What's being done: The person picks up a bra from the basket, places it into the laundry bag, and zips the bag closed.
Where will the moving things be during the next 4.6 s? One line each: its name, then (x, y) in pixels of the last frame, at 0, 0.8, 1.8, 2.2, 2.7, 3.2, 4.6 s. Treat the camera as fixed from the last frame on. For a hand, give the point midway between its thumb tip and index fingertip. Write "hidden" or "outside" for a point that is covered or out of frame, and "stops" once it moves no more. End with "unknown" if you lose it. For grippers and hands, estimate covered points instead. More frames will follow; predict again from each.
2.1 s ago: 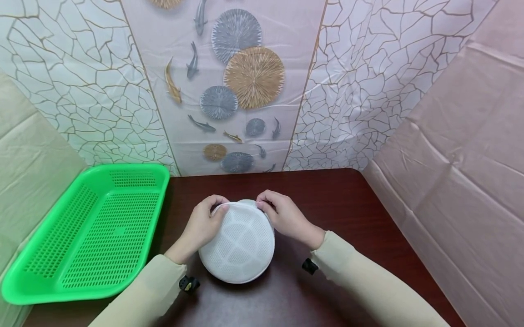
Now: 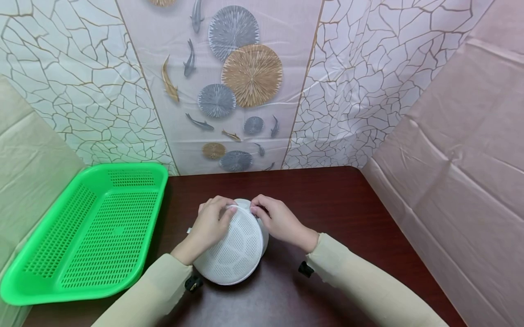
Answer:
round white mesh laundry bag: (231, 244) (227, 243) (224, 239) (223, 243) stops
left hand: (242, 207) (234, 204) (231, 202) (242, 210) (239, 210) (234, 207) (244, 208)

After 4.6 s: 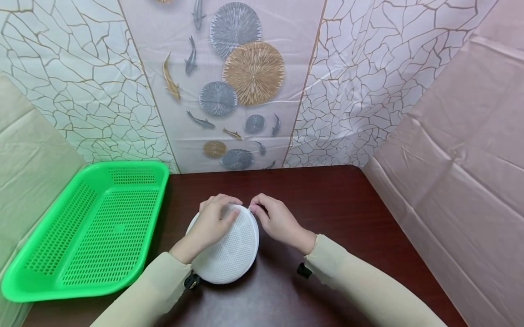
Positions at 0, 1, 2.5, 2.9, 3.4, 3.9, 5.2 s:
left hand: (245, 206) (240, 206) (232, 202) (229, 202) (222, 199) (230, 201) (238, 210)

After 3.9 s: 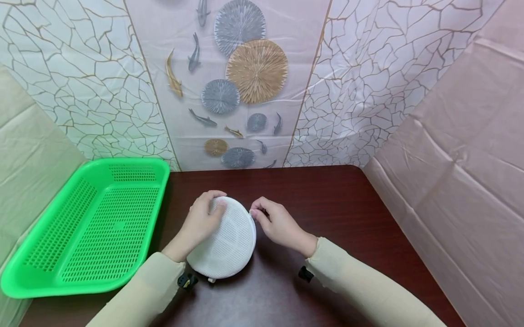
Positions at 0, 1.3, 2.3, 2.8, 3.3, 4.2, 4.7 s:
left hand: (232, 200) (239, 209) (230, 203) (244, 207) (244, 209) (238, 205) (237, 204)

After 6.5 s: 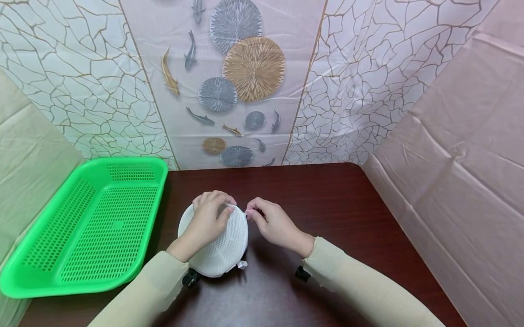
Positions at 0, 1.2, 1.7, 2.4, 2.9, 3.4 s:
left hand: (240, 206) (229, 200) (231, 200) (232, 204) (221, 196) unknown

